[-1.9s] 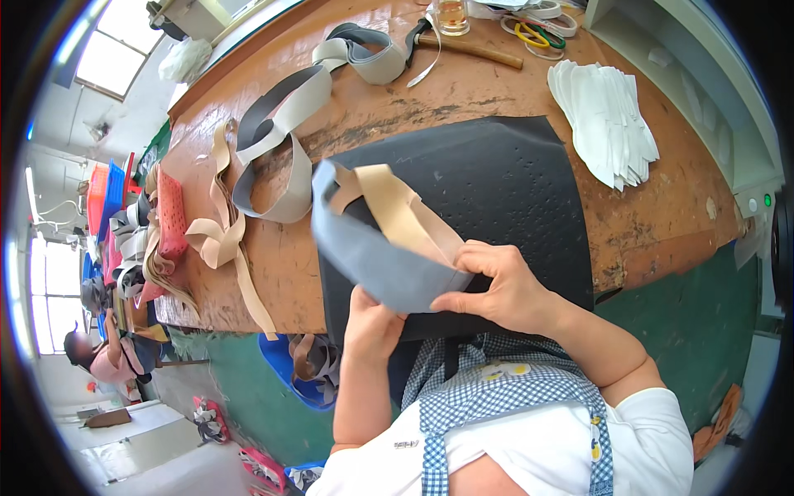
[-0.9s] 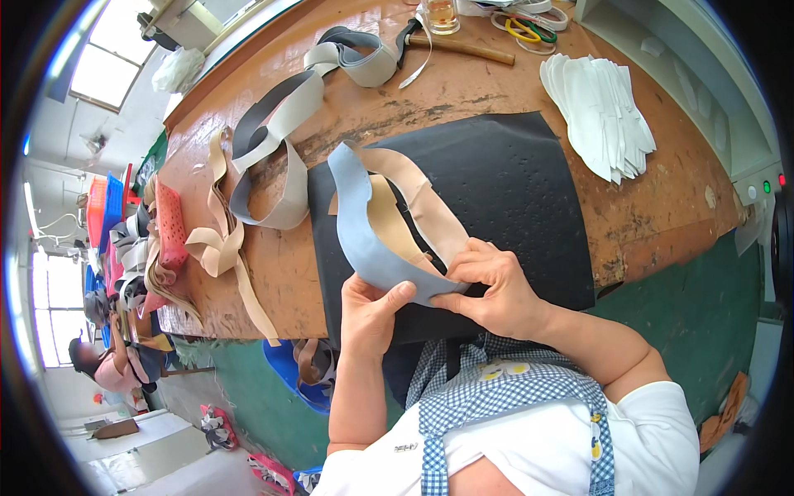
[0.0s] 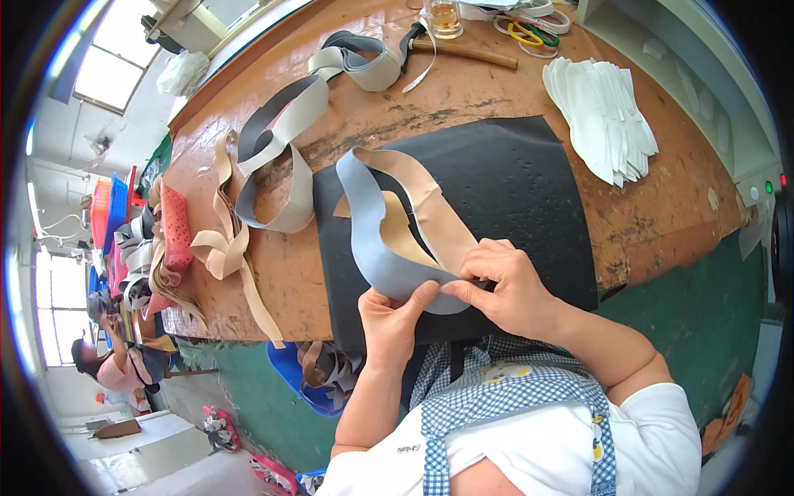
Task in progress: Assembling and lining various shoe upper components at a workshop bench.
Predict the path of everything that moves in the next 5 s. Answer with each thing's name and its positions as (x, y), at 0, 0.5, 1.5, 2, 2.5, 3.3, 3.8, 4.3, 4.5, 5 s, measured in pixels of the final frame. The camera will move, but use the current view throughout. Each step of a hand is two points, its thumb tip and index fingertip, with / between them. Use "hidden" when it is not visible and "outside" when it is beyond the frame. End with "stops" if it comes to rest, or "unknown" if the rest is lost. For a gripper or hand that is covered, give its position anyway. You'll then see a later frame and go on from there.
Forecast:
light blue shoe upper with tan lining: (397, 238) (404, 242) (402, 248) (400, 249) (400, 251) (396, 251) (344, 242) (440, 249) (435, 261) (426, 262)
left hand: (432, 287)/(424, 273) (426, 293)/(420, 273) (411, 284)/(405, 270) (420, 292)/(411, 276) (413, 290)/(406, 274) (408, 282)/(399, 262) (320, 216)/(290, 175) (475, 295)/(466, 267) (473, 293)/(469, 271) (412, 275)/(408, 275)
right hand: (452, 293)/(465, 290) (449, 299)/(459, 292) (446, 304)/(454, 296) (441, 293)/(451, 294) (441, 293)/(446, 291) (429, 299)/(440, 294) (426, 258)/(428, 238) (532, 248)/(523, 226) (504, 306)/(497, 302) (496, 262)/(488, 239)

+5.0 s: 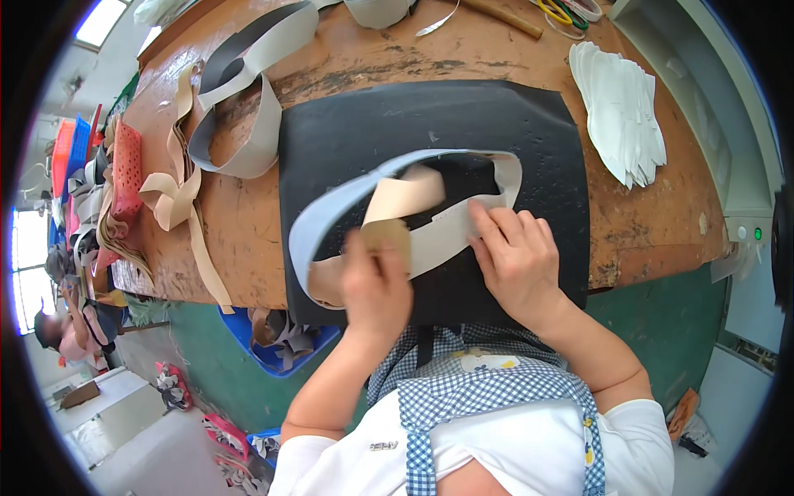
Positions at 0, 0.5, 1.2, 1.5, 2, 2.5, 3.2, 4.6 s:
light blue shoe upper with tan lining: (404, 229) (393, 251) (406, 241) (414, 247) (417, 254) (416, 253) (416, 233) (420, 232)
left hand: (386, 243)/(380, 242) (338, 291)/(323, 269) (403, 305)/(402, 259) (402, 293)/(405, 260) (392, 287)/(402, 262) (384, 290)/(398, 266) (391, 294)/(438, 237) (405, 294)/(438, 239)
right hand: (485, 241)/(481, 214) (437, 270)/(425, 242) (450, 251)/(447, 234) (454, 246)/(452, 226) (447, 254)/(447, 228) (453, 247)/(451, 225) (465, 245)/(464, 220) (472, 225)/(483, 218)

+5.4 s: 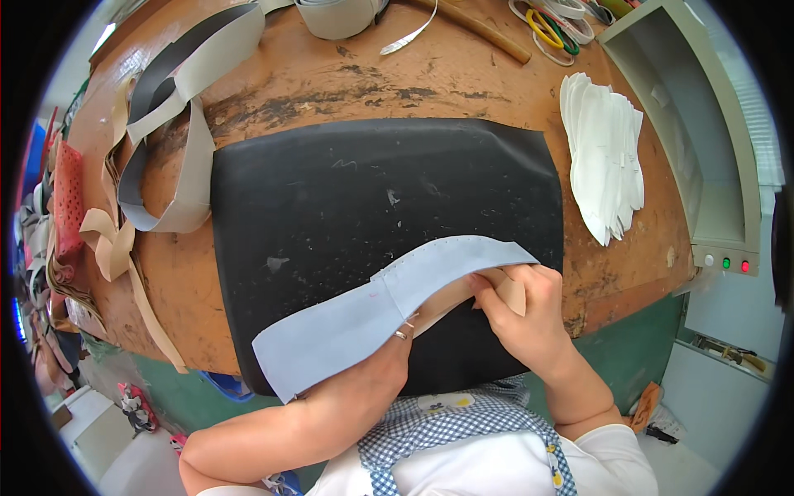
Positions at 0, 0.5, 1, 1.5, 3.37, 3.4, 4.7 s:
light blue shoe upper with tan lining: (395, 304) (391, 300) (402, 287) (410, 286) (396, 277) (398, 272) (411, 266)
left hand: (365, 360)/(396, 308) (423, 343)/(439, 285) (411, 334)/(461, 278) (437, 317)/(451, 270) (452, 321)/(457, 275) (455, 320)/(458, 276) (471, 321)/(490, 262)
right hand: (477, 284)/(476, 270) (473, 278)/(478, 268) (488, 264)/(494, 260) (508, 260)/(517, 262) (509, 265)/(514, 262) (508, 266)/(515, 262) (516, 244)/(526, 247)

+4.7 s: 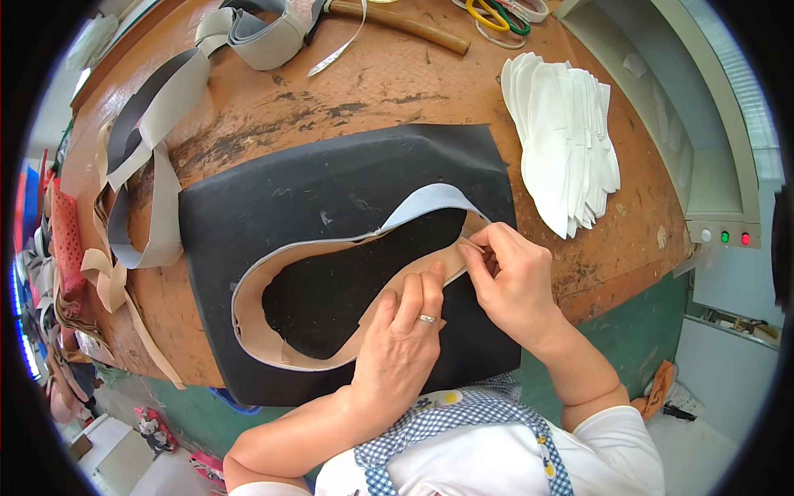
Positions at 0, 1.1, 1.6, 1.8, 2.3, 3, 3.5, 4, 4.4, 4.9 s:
light blue shoe upper with tan lining: (360, 279) (360, 277) (363, 266) (361, 267) (367, 240) (371, 238) (392, 222) (383, 222) stops
left hand: (431, 327)/(438, 268) (452, 321)/(441, 262) (459, 311)/(453, 240) (465, 300)/(456, 228) (353, 327)/(359, 279) (419, 333)/(439, 295) (419, 337)/(436, 293) (416, 324)/(436, 284) (417, 322)/(437, 282) (408, 301)/(420, 292)
right hand: (465, 246)/(477, 248) (471, 228)/(484, 242) (482, 216)/(504, 217) (482, 210)/(497, 198) (500, 244)/(510, 229) (480, 293)/(465, 276) (484, 255)/(490, 248) (468, 290)/(462, 275) (468, 298)/(459, 281) (464, 313)/(444, 292)

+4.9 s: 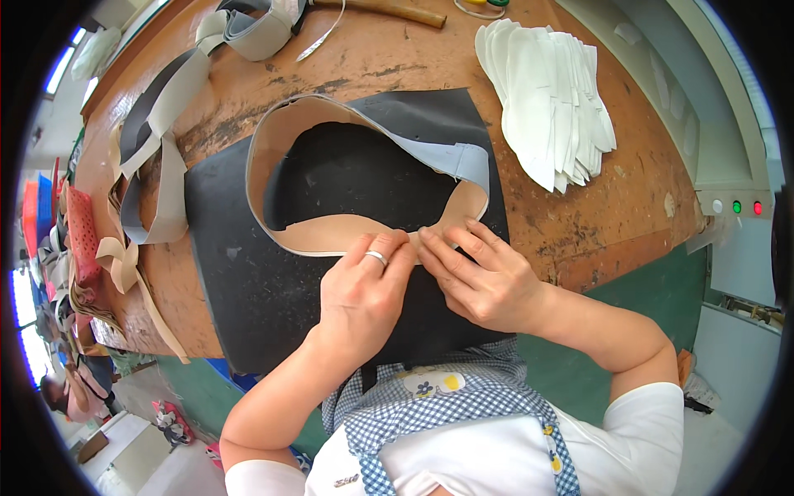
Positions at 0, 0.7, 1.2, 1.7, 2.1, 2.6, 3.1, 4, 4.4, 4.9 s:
left hand: (396, 261)/(406, 250) (404, 281)/(418, 255) (369, 256)/(363, 250) (392, 251)/(395, 246) (399, 262)/(395, 251) (397, 262)/(408, 247) (398, 269)/(412, 249) (396, 251)/(399, 244) (399, 254)/(408, 241) (399, 258)/(409, 242)

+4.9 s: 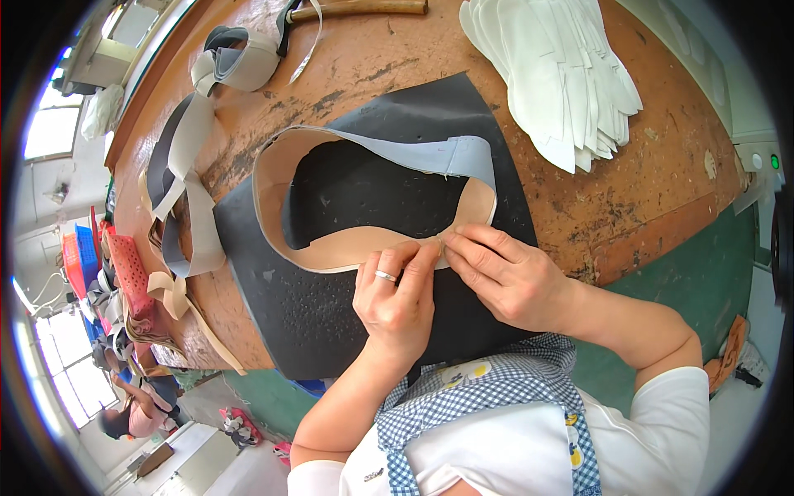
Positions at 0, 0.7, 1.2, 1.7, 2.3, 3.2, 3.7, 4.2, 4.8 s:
light blue shoe upper with tan lining: (373, 202) (373, 203) (373, 199) (374, 199) (375, 210) (368, 274) (366, 278) (367, 288) (368, 293)
left hand: (426, 261)/(431, 246) (427, 288)/(433, 249) (437, 301)/(437, 270) (359, 288)/(369, 242) (283, 163)/(278, 164) (374, 249)/(386, 190) (371, 238)/(377, 219) (381, 243)/(377, 228) (366, 247)/(357, 233)
right hand: (479, 276)/(455, 253) (486, 271)/(463, 253) (473, 265)/(450, 241) (476, 281)/(461, 254) (293, 146)/(295, 145) (410, 244)/(397, 224) (384, 211)/(384, 218) (386, 216)/(387, 221) (371, 262)/(376, 239)

